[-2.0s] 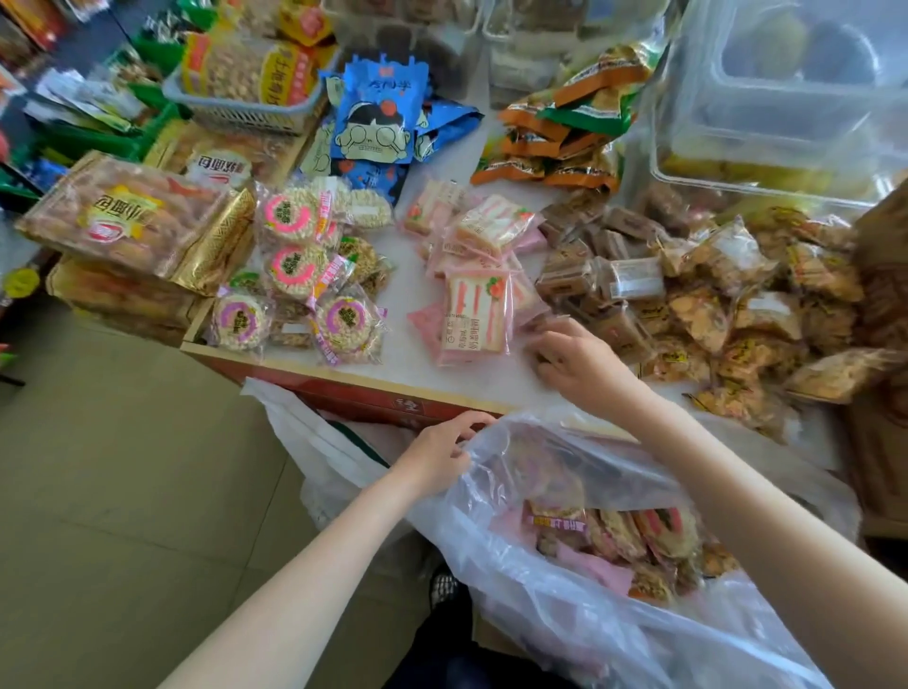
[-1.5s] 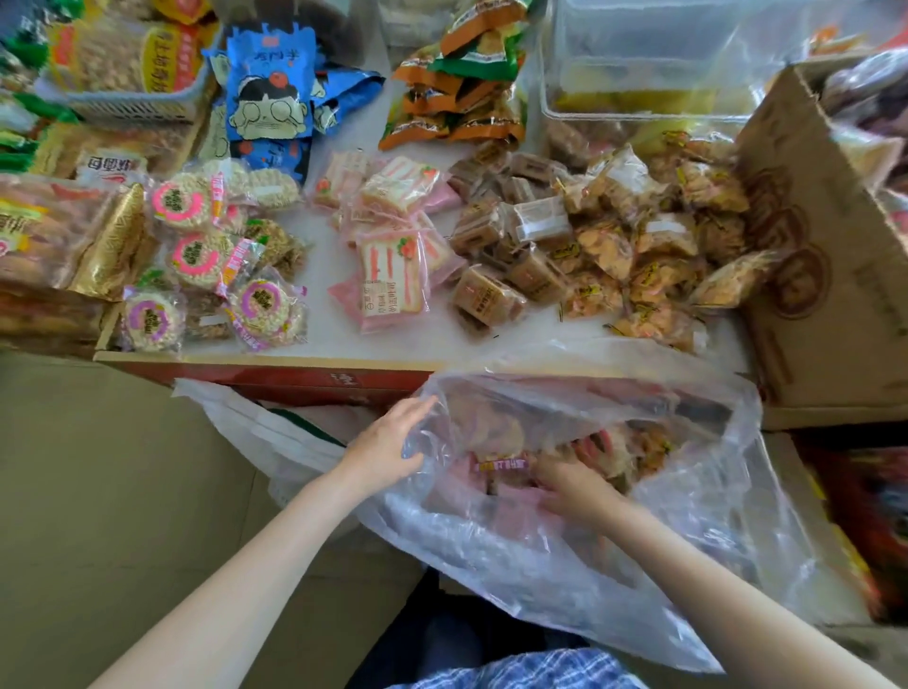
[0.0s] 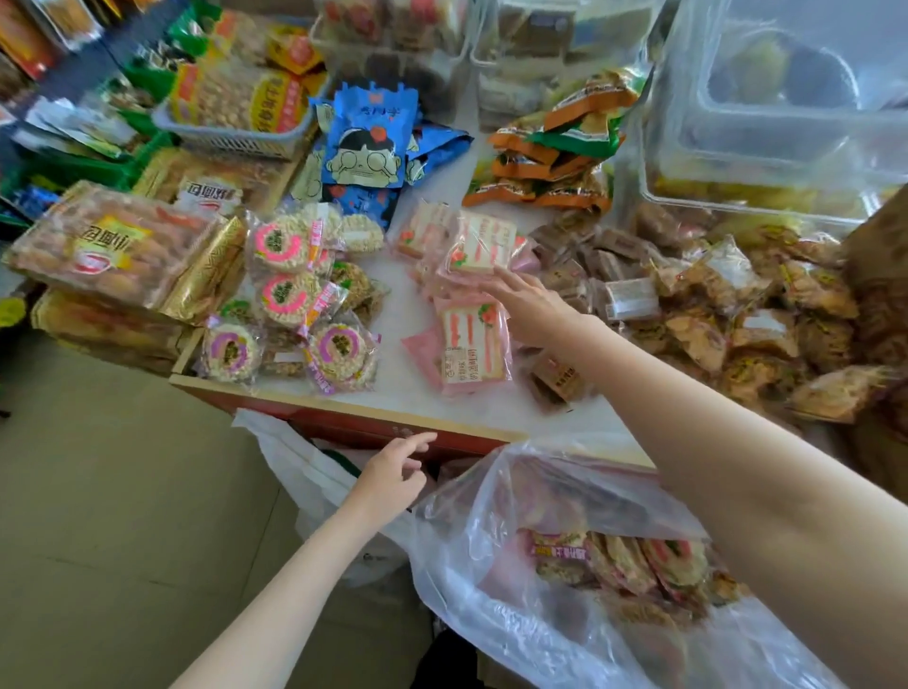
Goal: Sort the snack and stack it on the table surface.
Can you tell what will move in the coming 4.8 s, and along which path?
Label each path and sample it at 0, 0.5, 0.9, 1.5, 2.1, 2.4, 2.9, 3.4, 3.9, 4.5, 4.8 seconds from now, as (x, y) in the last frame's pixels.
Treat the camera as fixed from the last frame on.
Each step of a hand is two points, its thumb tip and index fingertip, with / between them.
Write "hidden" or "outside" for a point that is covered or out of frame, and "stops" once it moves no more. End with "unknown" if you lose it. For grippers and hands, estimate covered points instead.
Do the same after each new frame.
large clear plastic bag: (603, 582) (647, 614) (646, 585) (635, 578) (642, 583) (572, 561) (572, 561) (632, 595) (653, 572) (631, 591) (593, 585)
round rice cake with purple label: hidden hidden (522, 503) (619, 491) (624, 341) (440, 326) (367, 249) stops
round rice cake with purple label: hidden hidden hidden hidden (560, 515) (560, 515) (560, 515) (560, 515) (554, 518) (561, 423) (432, 306)
left hand: (418, 467)/(439, 430) (479, 537)/(508, 481) (477, 476)/(497, 399) (497, 464)/(519, 399) (499, 461)/(521, 441) (375, 444)/(397, 426) (303, 445)/(321, 425) (480, 491)/(467, 431) (452, 506)/(495, 442) (457, 482)/(455, 418) (379, 458)/(383, 408)
right hand: (520, 315)/(479, 279) (648, 539)/(630, 507) (584, 570)/(552, 523) (646, 503)/(631, 473) (649, 350)/(655, 334) (451, 324)/(461, 312) (391, 300)/(378, 263) (600, 445)/(589, 410) (575, 558)/(550, 521) (594, 447)/(610, 433) (451, 323)/(462, 296)

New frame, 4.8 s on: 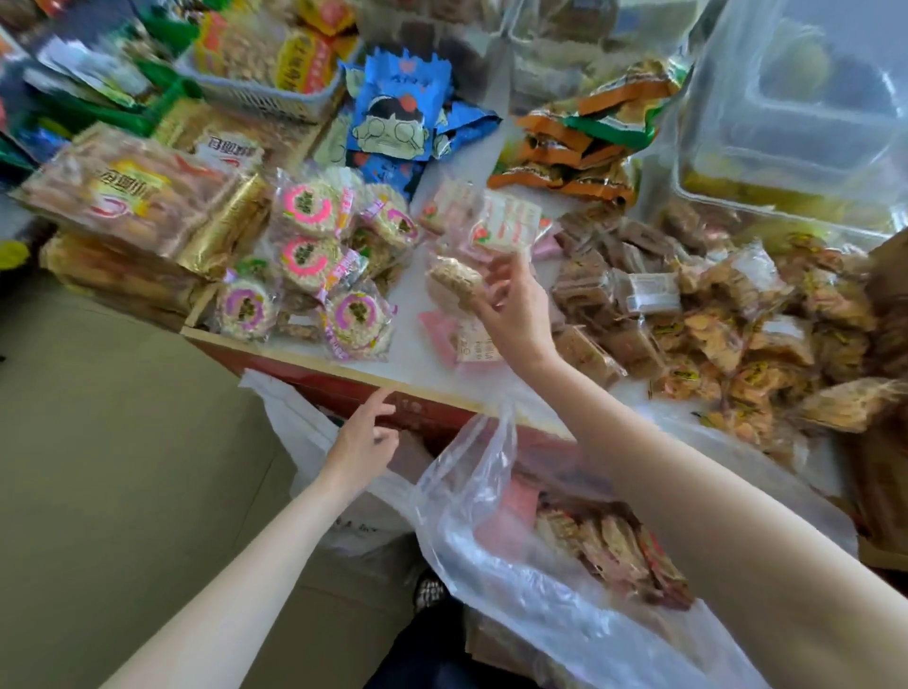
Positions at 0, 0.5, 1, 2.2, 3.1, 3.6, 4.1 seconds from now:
large clear plastic bag: (596, 568) (628, 579) (631, 573) (551, 569) (551, 569) (551, 569) (625, 580)
round rice cake with purple label: (457, 281) (408, 286) stops
round rice cake with white sticker: hidden hidden (571, 540) (409, 212) (385, 219) stops
left hand: (391, 428)/(398, 379) (484, 467)/(479, 409) (471, 495)/(526, 437) (344, 399)/(346, 361) (336, 326)/(324, 283) (382, 356)/(393, 311) (486, 495)/(532, 440)
right hand: (477, 298)/(491, 273) (565, 349)/(557, 323) (605, 580)/(578, 526) (408, 231)/(415, 198) (399, 279)/(363, 243) (498, 316)/(472, 280) (593, 573)/(572, 516)

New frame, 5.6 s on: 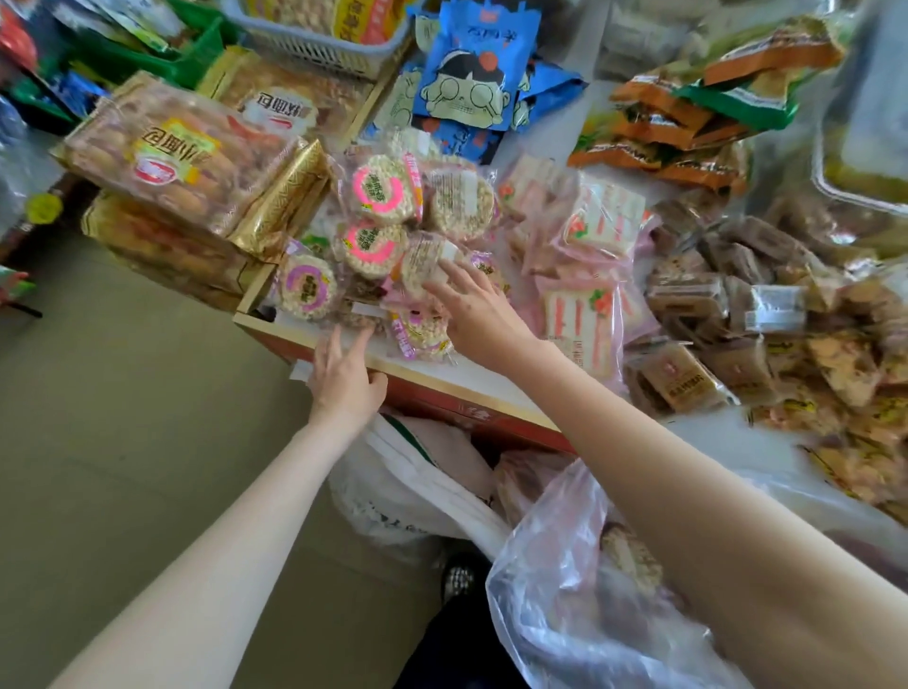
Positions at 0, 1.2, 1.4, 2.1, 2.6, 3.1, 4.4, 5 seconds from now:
large clear plastic bag: (610, 597) (688, 616) (653, 607) (653, 607) (653, 607) (719, 638) (595, 503) (595, 503)
round rice cake with pink label: hidden (738, 602) (735, 507) (437, 193) (438, 207) stops
round rice cake with purple label: hidden (632, 560) (632, 560) (632, 560) (632, 560) (630, 560) (412, 143) (431, 144)
left hand: (374, 371)/(366, 323) (575, 505)/(615, 461) (546, 470)/(568, 436) (358, 327)/(357, 282) (439, 378)/(452, 327) (551, 531)/(594, 477) (395, 291)/(390, 226) (481, 392)/(501, 345)
right hand: (466, 318)/(426, 277) (790, 627)/(750, 609) (782, 524)/(769, 517) (473, 220)/(481, 190) (609, 339)/(587, 310) (635, 580)/(654, 546) (445, 158)/(424, 142) (646, 317)/(614, 285)

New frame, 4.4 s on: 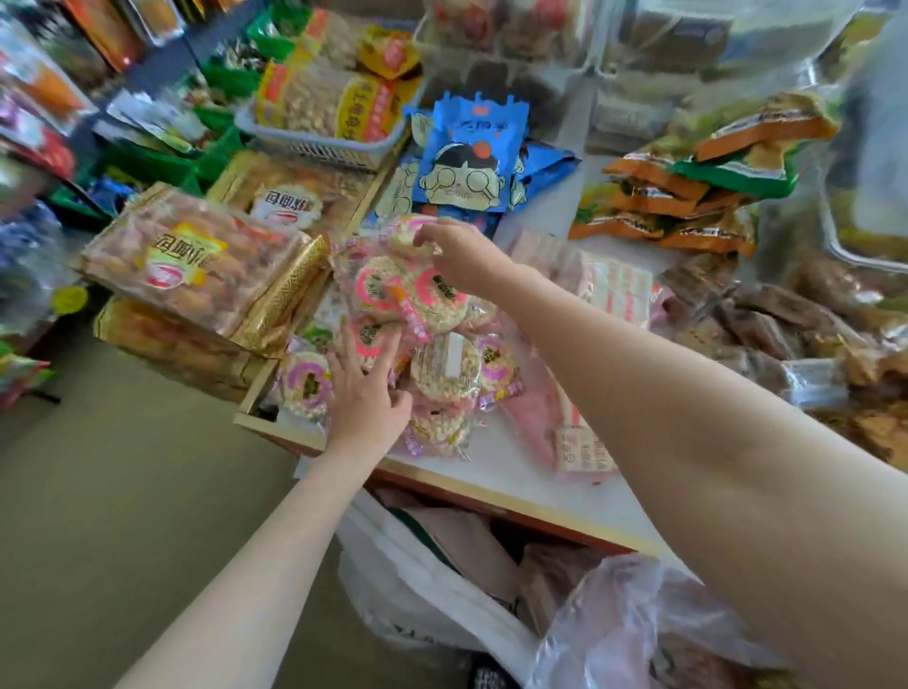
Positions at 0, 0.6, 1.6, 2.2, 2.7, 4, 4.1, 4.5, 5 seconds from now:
large clear plastic bag: (638, 632) (638, 632) outside outside outside outside outside outside outside
round rice cake with purple label: (411, 236) (435, 232) stops
pink sandwich cake packet: (622, 669) (622, 669) (742, 688) (802, 496) (615, 406) stops
round rice cake with purple label: hidden hidden hidden hidden hidden outside outside (700, 522) (389, 382)
left hand: (399, 385)/(392, 321) (496, 498)/(514, 444) (571, 625)/(577, 520) (584, 544)/(559, 461) (571, 552)/(543, 469) (614, 680)/(602, 591) (614, 657)/(602, 566) (531, 552)/(533, 521) (347, 492)/(318, 444)
right hand: (445, 250)/(423, 236) (672, 409)/(632, 376) outside (846, 500)/(875, 526) (676, 458)/(646, 398) outside outside (728, 516)/(744, 495) (409, 403)/(440, 368)

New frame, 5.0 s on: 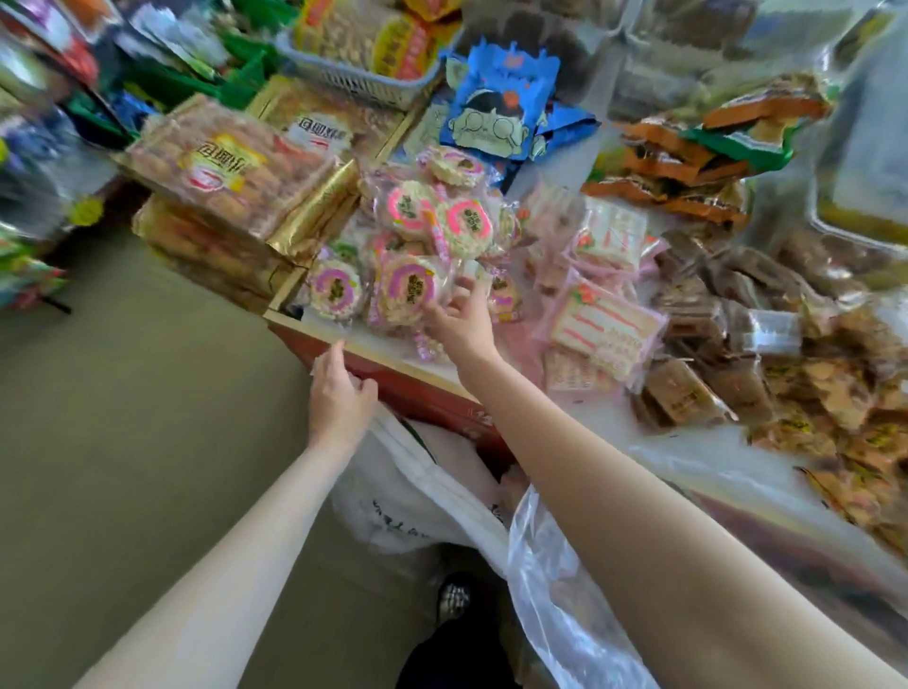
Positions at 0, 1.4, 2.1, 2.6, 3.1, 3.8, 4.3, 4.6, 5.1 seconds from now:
large clear plastic bag: (603, 604) (603, 604) (603, 604) (706, 644) (694, 636) (693, 637) (683, 656) (687, 652) (682, 636)
round rice cake with purple label: (409, 287) (381, 304) (379, 318) stops
pink sandwich cake packet: hidden hidden hidden (641, 606) (712, 516) (617, 245) stops
round grain cake with green label: (708, 597) (708, 597) (708, 597) (708, 597) (708, 597) (708, 597) (683, 596) (678, 589) (665, 588)
left hand: (364, 375)/(341, 335) (387, 376)/(375, 317) (500, 450)/(511, 403) (532, 534)/(573, 472) (554, 490)/(571, 434) (542, 461)/(552, 403) (551, 560)/(546, 473) (570, 543)/(587, 467) (574, 524)/(585, 457)
right hand: (424, 305)/(453, 283) (471, 359)/(431, 326) (638, 436)/(603, 408) (671, 648)/(638, 592) (759, 541)/(771, 527) (657, 315)/(663, 299) (695, 622)/(672, 573) (710, 612)/(705, 579) (710, 611)/(707, 573)

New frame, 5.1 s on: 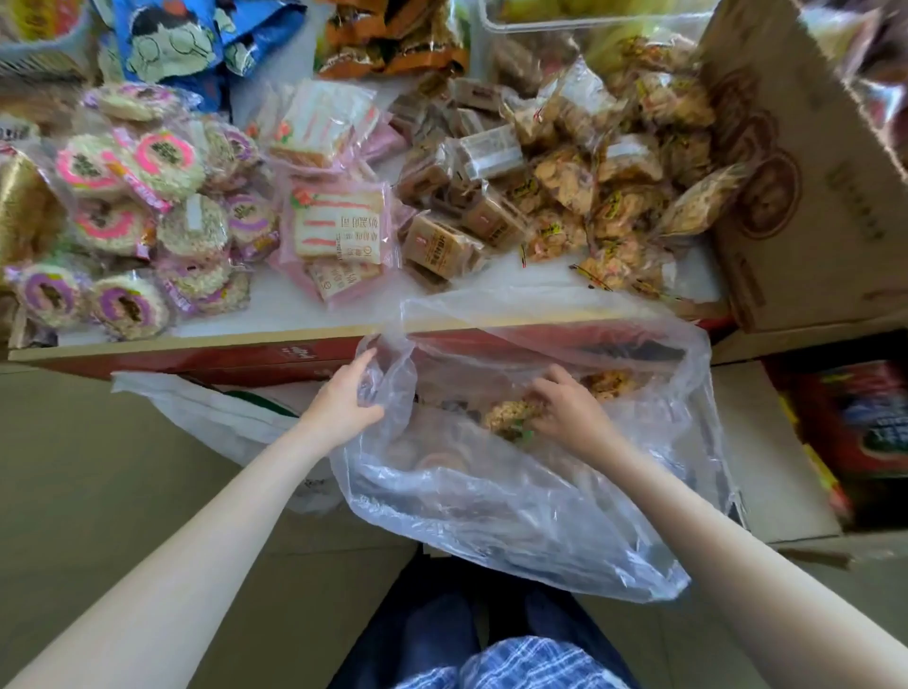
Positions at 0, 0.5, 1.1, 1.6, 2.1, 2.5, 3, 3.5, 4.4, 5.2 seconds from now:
large clear plastic bag: (525, 448) (485, 442) (485, 442) (533, 460) (535, 475) (533, 471) (537, 464) (538, 471) (538, 471) (524, 467)
round grain cake with green label: (515, 418) (341, 230) (109, 101) stops
round rice cake with purple label: (443, 469) (443, 469) (443, 469) (443, 469) (443, 469) (439, 476) (467, 463) (405, 294) (103, 234) (103, 234)
left hand: (381, 404)/(377, 342) (273, 361)/(267, 325) (173, 365)/(165, 335) (391, 426)/(347, 377) (367, 447)/(346, 418) (357, 468)/(343, 440) (369, 451)/(356, 424) (329, 382)/(317, 367) (147, 339)/(105, 301) (395, 439)/(376, 374)
right hand: (527, 417)/(521, 389) (338, 233)/(376, 222) (171, 171)/(188, 175) (485, 399)/(476, 384) (474, 426)/(467, 416) (447, 488)/(442, 434) (469, 444)/(473, 440) (446, 277)/(455, 275) (171, 260)/(176, 247) (577, 495)/(556, 452)

